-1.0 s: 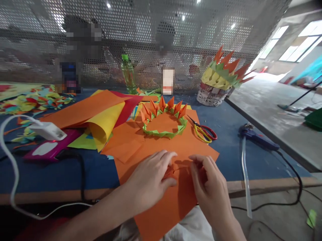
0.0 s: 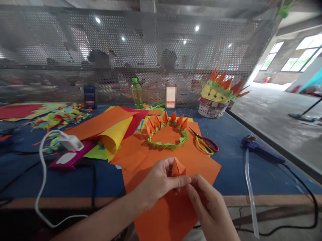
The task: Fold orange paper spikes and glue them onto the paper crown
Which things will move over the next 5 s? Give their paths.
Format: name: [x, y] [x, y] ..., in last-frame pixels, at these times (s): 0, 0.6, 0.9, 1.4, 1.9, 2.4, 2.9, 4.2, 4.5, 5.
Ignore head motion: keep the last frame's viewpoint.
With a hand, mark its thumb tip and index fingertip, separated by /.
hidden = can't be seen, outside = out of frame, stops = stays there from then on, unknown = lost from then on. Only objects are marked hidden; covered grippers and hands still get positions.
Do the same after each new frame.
folded orange paper spike: [178, 170] [189, 175] [186, 160] [184, 150] [190, 144] stops
blue hot glue gun: [262, 150] [262, 150] [262, 150] [255, 145] [261, 142] [237, 160] [228, 163] [222, 165] stops
left hand: [198, 179]/[180, 176] [196, 181]/[194, 176] [194, 164]/[187, 165] [190, 148]/[183, 154] [197, 142]/[190, 149] unknown
right hand: [187, 185]/[182, 190] [196, 190]/[191, 204] [234, 183]/[215, 184] [252, 148]/[256, 142] [255, 144]/[259, 140] [222, 162]/[224, 169] [210, 162]/[213, 168] [206, 164]/[213, 170] [206, 165]/[214, 172] [208, 163]/[214, 172]

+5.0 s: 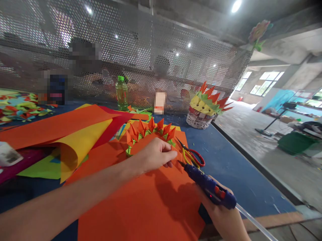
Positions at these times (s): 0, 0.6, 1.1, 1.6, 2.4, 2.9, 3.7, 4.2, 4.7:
folded orange paper spike: [176, 159] [175, 157] [174, 153] [173, 149] [168, 141] [171, 141] [170, 143] [165, 163] [151, 138]
blue hot glue gun: [211, 187] [211, 187] [212, 187] [212, 186] [212, 182] [248, 153] [232, 154] [240, 158] [240, 158]
green paper crown with orange spikes: [150, 138] [150, 138] [150, 138] [150, 138] [150, 138] [150, 138] [150, 138] [150, 138] [145, 146]
left hand: [177, 155]/[172, 164] [177, 153]/[172, 162] [175, 150]/[171, 159] [172, 145]/[170, 155] [168, 137]/[166, 146] [171, 135]/[168, 141] [173, 138]/[169, 143] [170, 157]/[159, 168] [131, 143]/[133, 135]
right hand: [195, 185]/[202, 195] [194, 185]/[200, 194] [197, 189]/[197, 193] [196, 189]/[196, 190] [198, 185]/[201, 183] [243, 156]/[246, 152] [237, 155]/[236, 150] [171, 161]/[170, 161] [151, 139]/[156, 144]

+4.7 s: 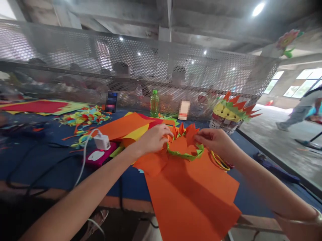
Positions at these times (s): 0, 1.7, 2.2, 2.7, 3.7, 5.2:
folded orange paper spike: [191, 137] [190, 169] [189, 173] [189, 172] [188, 172] [188, 175]
green paper crown with orange spikes: [183, 143] [189, 156] [188, 158] [188, 157] stops
left hand: [175, 140]/[174, 135] [181, 176]/[184, 164] [176, 171]/[180, 173] [180, 171]/[181, 172] [182, 170]/[184, 165] [184, 176]/[184, 162]
right hand: [193, 138]/[194, 142] [199, 171]/[198, 170] [197, 177]/[192, 172] unknown

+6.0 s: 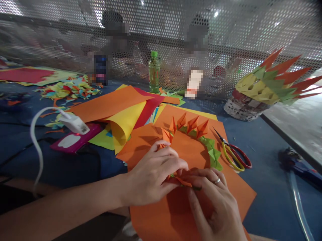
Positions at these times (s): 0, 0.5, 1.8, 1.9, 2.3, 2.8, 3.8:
left hand: [182, 179]/[185, 174] [181, 177]/[187, 176] [176, 179]/[189, 176] [177, 178]/[188, 176] [179, 179]/[188, 177] [178, 180]/[189, 178] [176, 184]/[192, 172]
right hand: [192, 192]/[188, 186] [192, 191]/[186, 183] [192, 188]/[183, 184] [191, 188]/[183, 183] [190, 188]/[184, 185] [190, 187]/[184, 185] [187, 187]/[182, 185]

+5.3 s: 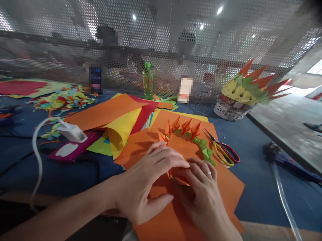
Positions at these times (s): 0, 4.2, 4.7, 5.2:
green paper crown with orange spikes: [187, 149] [186, 130] stops
left hand: [167, 193]/[190, 169] [158, 140]/[174, 134] [143, 154]/[140, 150] [134, 171]/[144, 155]

